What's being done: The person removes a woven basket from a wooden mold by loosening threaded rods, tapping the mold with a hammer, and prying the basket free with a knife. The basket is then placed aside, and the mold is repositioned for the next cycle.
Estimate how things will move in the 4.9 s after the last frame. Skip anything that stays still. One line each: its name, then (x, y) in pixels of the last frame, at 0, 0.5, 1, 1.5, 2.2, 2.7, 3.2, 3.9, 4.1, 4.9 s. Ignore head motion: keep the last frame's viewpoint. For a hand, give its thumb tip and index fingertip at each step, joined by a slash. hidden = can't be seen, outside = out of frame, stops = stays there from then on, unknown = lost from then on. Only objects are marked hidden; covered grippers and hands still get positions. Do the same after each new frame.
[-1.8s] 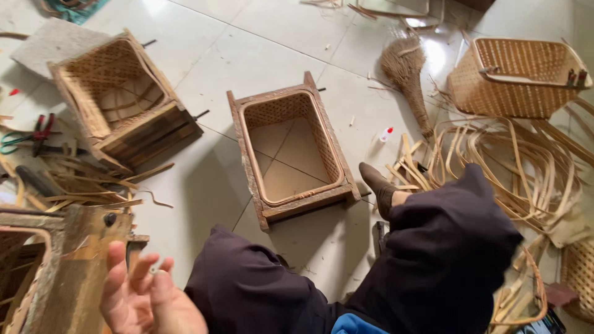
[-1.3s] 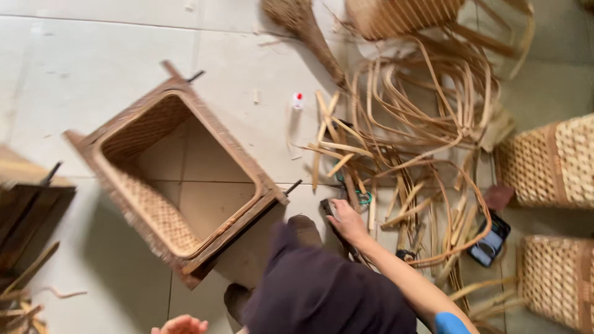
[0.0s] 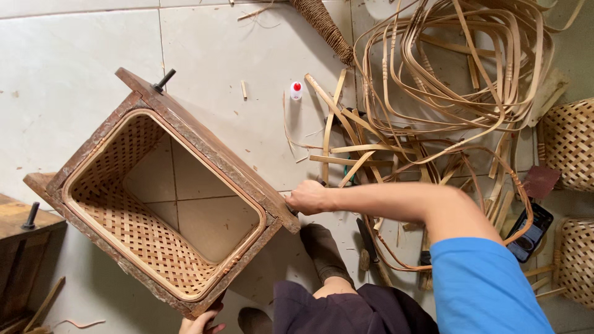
wooden mold with threaded rods: (165, 199) (182, 205) (174, 207) (170, 218) (164, 224) (190, 216) (190, 217) (201, 204) (196, 201) (188, 189)
black socket wrench: hidden hidden (230, 234) (266, 223) (281, 207) (295, 192) (227, 131) (154, 66) (170, 64) (132, 38)
left hand: (217, 309)/(213, 293) (249, 304)/(249, 304) (260, 300)/(260, 298) (259, 307)/(258, 304) (252, 310)/(237, 306) (254, 329)/(238, 314) outside/(240, 319) (100, 209)/(110, 213) (102, 213)/(113, 216) (106, 211)/(117, 213)
right hand: (302, 204)/(302, 202) (322, 207)/(322, 197) (319, 198)/(317, 189) (334, 198)/(328, 190) (328, 198)/(321, 193) (323, 209)/(314, 204) (331, 218)/(318, 207) (203, 103)/(201, 100) (204, 117)/(206, 112) (195, 109)/(183, 100)

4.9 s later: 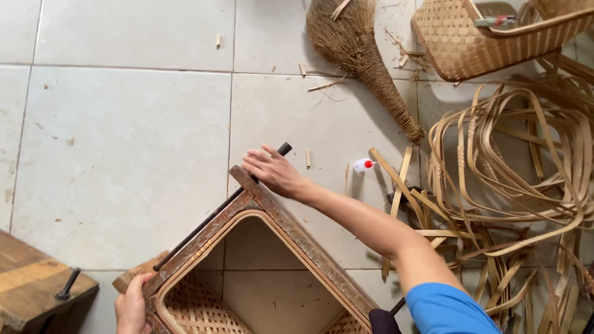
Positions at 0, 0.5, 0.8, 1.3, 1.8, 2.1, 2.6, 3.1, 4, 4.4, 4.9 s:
wooden mold with threaded rods: (255, 274) (249, 279) (244, 277) (244, 277) (255, 276) (261, 270) (272, 275) (271, 273) (258, 267) (234, 248) (214, 262)
black socket wrench: (277, 155) (281, 149) (282, 147) (279, 146) (294, 127) (190, 209) (174, 166) (128, 202) (407, 322) (384, 310) (391, 287)
left hand: (145, 275)/(154, 276) (135, 274)/(116, 277) (134, 275)/(113, 279) (134, 275)/(115, 278) (141, 271)/(125, 268) (144, 258)/(139, 252) (149, 267)/(144, 264) (191, 305)/(184, 292) outside outside outside
right hand: (258, 175)/(249, 166) (252, 162)/(242, 155) (249, 163)/(242, 158) (245, 162)/(240, 160) (251, 147)/(245, 141) (185, 220)/(169, 214) (191, 169)/(186, 158) (140, 196)/(144, 183) outside/(382, 295) (373, 314)/(363, 276) (381, 286)/(381, 267)

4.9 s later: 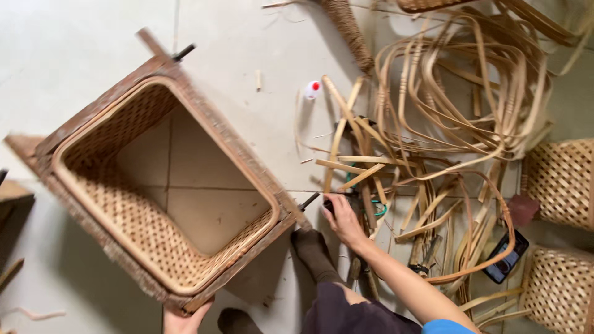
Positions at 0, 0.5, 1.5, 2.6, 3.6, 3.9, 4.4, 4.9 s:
wooden mold with threaded rods: (165, 186) (154, 187) (175, 180) (164, 189) (172, 185) (176, 177) (175, 179) (179, 175)
black socket wrench: (329, 206) (325, 221) stops
knife with wooden handle: hidden (368, 264) hidden (365, 254) (354, 239) (288, 170) (232, 109) (231, 92)
left hand: (210, 300)/(194, 277) (204, 298)/(185, 271) (213, 300)/(184, 289) (233, 261)/(229, 245) (238, 243)/(235, 230) (240, 240)/(235, 227) stops
right hand: (324, 209)/(325, 192) (307, 217)/(302, 213) (302, 225)/(291, 186) (355, 259)/(363, 248) (335, 212)/(326, 195) (277, 164)/(268, 127) (216, 93)/(217, 98) (223, 81)/(228, 85)

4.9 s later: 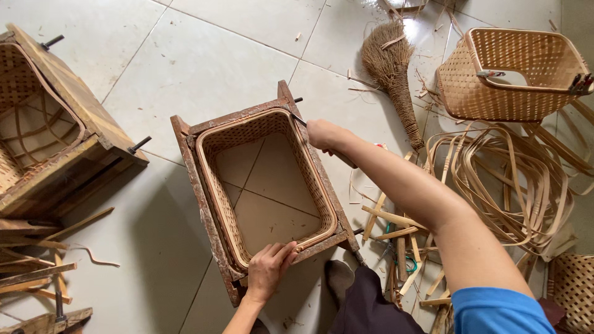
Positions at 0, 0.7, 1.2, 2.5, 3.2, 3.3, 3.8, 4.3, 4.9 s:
knife with wooden handle: (325, 141) (393, 255) (391, 256) (344, 248) (341, 245) (346, 242) (395, 255) (379, 240) (326, 133)
left hand: (295, 253)/(292, 244) (296, 254)/(293, 245) (296, 256)/(294, 247) (257, 272)/(260, 257) (258, 271)/(260, 258) (268, 269)/(269, 253) (306, 251)/(302, 243) stops
right hand: (315, 134)/(316, 138) (369, 238)/(361, 239) (367, 242)/(368, 239) (317, 259)/(315, 251) (313, 257)/(311, 248) (329, 250)/(330, 245) (364, 235)/(364, 240) (370, 231)/(371, 226) (327, 133)/(324, 131)

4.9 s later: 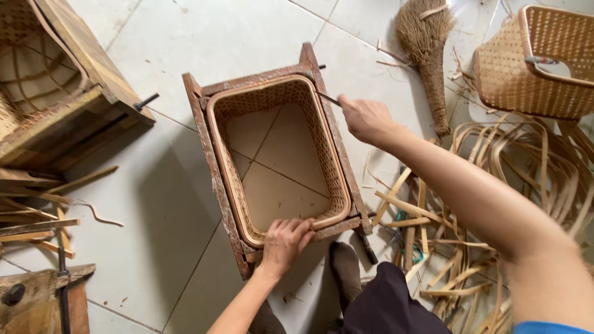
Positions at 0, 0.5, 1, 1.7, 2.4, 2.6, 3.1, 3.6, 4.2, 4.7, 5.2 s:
wooden mold with threaded rods: (277, 161) (280, 163) (281, 159) (280, 159) (288, 159) (309, 174) (243, 64) (236, 55) (235, 50) (229, 41) (237, 42)
woven bamboo basket: (278, 161) (281, 162) (281, 158) (281, 158) (285, 150) (289, 128) (276, 122) (264, 116) (260, 116) (265, 111) (265, 116)
knife with wooden handle: (348, 109) (327, 37) (350, 59) (381, 161) (376, 183) (357, 181) (304, 173) (301, 161) (307, 164) (342, 170) (333, 171)
left hand: (312, 232)/(310, 222) (313, 235)/(310, 224) (306, 231)/(302, 215) (298, 241)/(293, 231) (310, 246)/(307, 212) (310, 217)/(304, 173) (209, 5)/outside outside outside outside outside
right hand: (349, 109)/(345, 107) (305, 65)/(309, 64) (321, 55)/(322, 58) (373, 143)/(366, 144) (371, 179)/(366, 180) (360, 188)/(357, 191) (295, 148)/(287, 152) (289, 134)/(283, 138) (293, 141)/(288, 144) (329, 135)/(309, 128) (310, 133)/(299, 128)

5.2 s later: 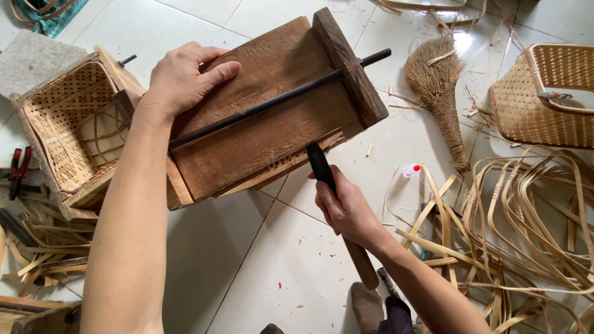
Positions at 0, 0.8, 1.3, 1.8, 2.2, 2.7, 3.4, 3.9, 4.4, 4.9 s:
wooden mold with threaded rods: (260, 111) (277, 99) (278, 99) (279, 100) (277, 101) (273, 109) (287, 173) (318, 218) (298, 202) (287, 193)
woven bamboo basket: (283, 167) (298, 156) (295, 159) (297, 155) (299, 154) (296, 161) (305, 187) (313, 211) (297, 200) (288, 191)
knife with wooden handle: (342, 215) (269, 236) (255, 234) (254, 234) (251, 224) (245, 216) (395, 248) stops
left hand: (240, 71)/(226, 59) (247, 64)/(234, 51) (246, 64)/(237, 54) (248, 64)/(236, 53) (248, 64)/(238, 53) (242, 67)/(228, 58) (272, 140)/(259, 115) (344, 318)/(336, 281) (310, 295)/(316, 262) (302, 282)/(297, 248)
right hand: (320, 183)/(311, 178) (249, 221)/(243, 225) (239, 218)/(233, 223) (239, 217)/(231, 222) (232, 214)/(233, 213) (233, 219)/(234, 213) (395, 228)/(395, 217) (429, 277)/(418, 265) (373, 261)/(366, 258) (379, 255)/(376, 246)

